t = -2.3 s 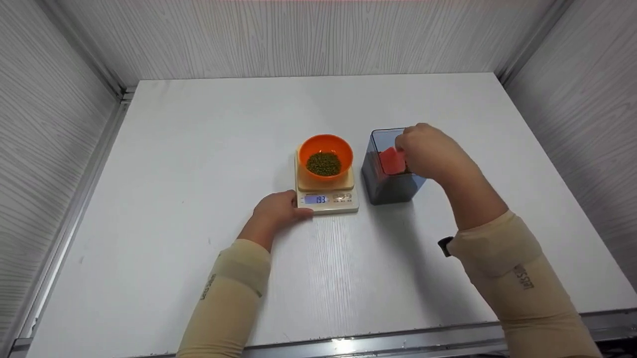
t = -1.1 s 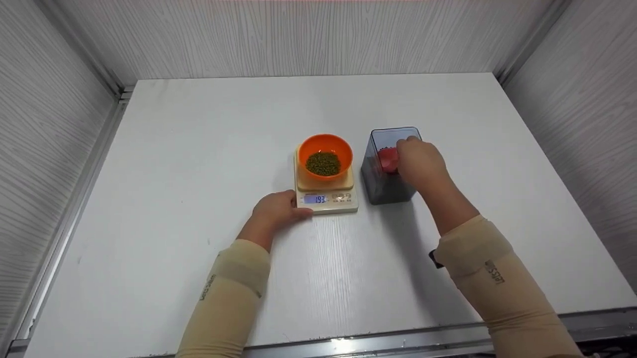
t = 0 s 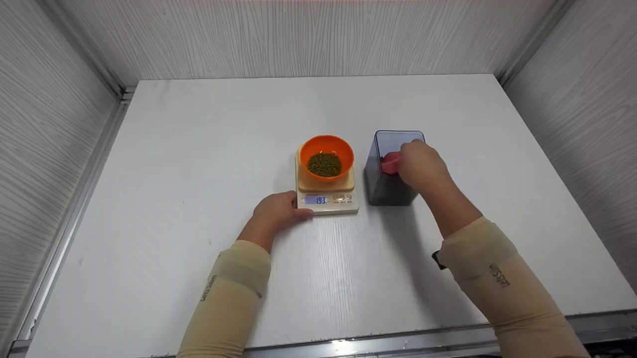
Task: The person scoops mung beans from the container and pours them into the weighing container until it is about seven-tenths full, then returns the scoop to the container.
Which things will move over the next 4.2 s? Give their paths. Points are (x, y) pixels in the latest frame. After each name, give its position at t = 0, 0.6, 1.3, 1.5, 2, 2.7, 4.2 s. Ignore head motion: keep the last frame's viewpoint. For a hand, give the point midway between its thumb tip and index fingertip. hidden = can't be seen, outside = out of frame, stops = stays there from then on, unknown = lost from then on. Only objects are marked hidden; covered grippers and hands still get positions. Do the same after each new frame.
red plastic scoop: (391, 162) (406, 165) (396, 165) (393, 165) (391, 166) (397, 161) (413, 146)
right hand: (402, 157) (417, 153) (403, 157) (399, 157) (398, 159) (407, 153) (429, 145)

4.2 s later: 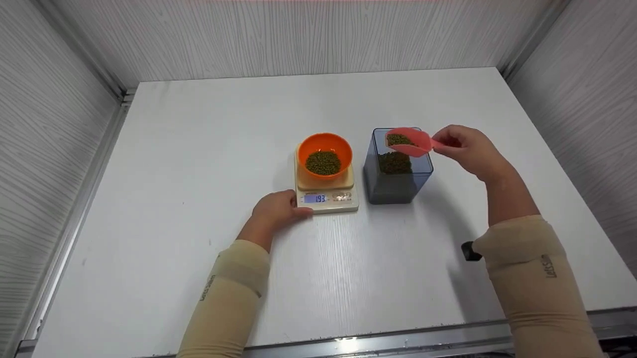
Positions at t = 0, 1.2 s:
red plastic scoop: (412, 142) (357, 145)
right hand: (428, 141) (371, 141)

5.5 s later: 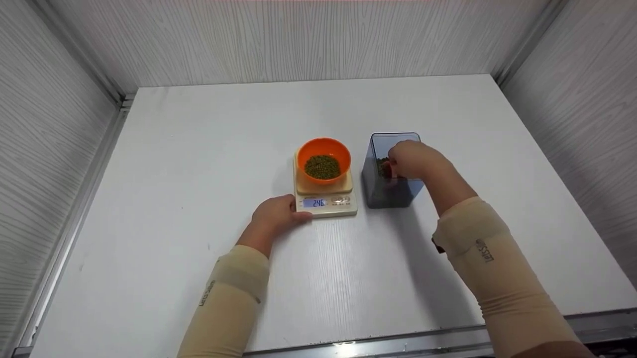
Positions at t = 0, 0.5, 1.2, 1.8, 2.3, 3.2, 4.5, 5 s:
red plastic scoop: (388, 169) (388, 168) (388, 166) (390, 166) (399, 170) (404, 164) (414, 160) (404, 153)
right hand: (391, 165) (391, 164) (392, 161) (395, 161) (403, 165) (418, 156) (431, 156) (419, 149)

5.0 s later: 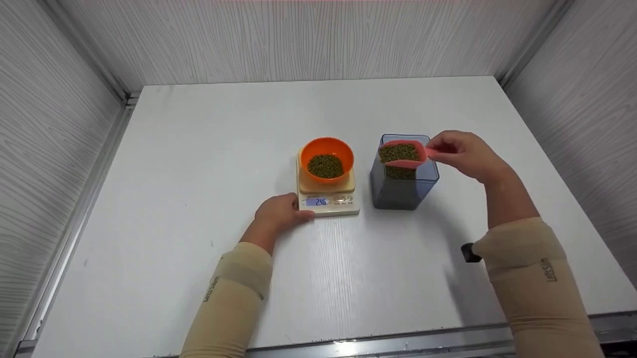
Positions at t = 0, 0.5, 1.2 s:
red plastic scoop: (406, 153) (371, 147) (359, 152)
right hand: (422, 149) (388, 142) (374, 147)

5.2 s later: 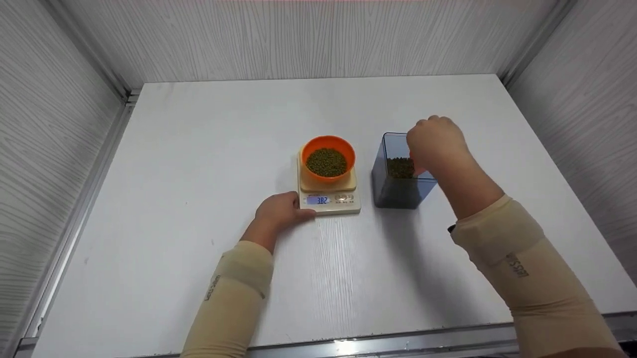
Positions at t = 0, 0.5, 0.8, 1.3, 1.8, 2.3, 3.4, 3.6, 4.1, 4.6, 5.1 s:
red plastic scoop: (416, 169) (407, 170) (402, 171) (394, 172) (400, 171) (406, 170) (395, 167) (394, 166) (397, 166) (400, 165) (403, 164)
right hand: (419, 157) (400, 162) (404, 167) (409, 169) (410, 171) (407, 167) (397, 161) (396, 161) (403, 157) (410, 157) (416, 156)

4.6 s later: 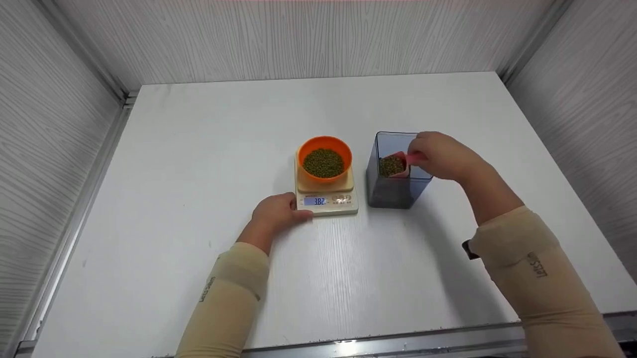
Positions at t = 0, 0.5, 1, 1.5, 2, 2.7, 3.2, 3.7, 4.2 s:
red plastic scoop: (397, 165) (400, 164) (404, 161) (407, 160) (414, 153) (385, 139) (366, 143) (362, 147) (359, 147)
right hand: (408, 157) (414, 156) (420, 152) (424, 152) (429, 150) (404, 136) (382, 139) (378, 140) (374, 140)

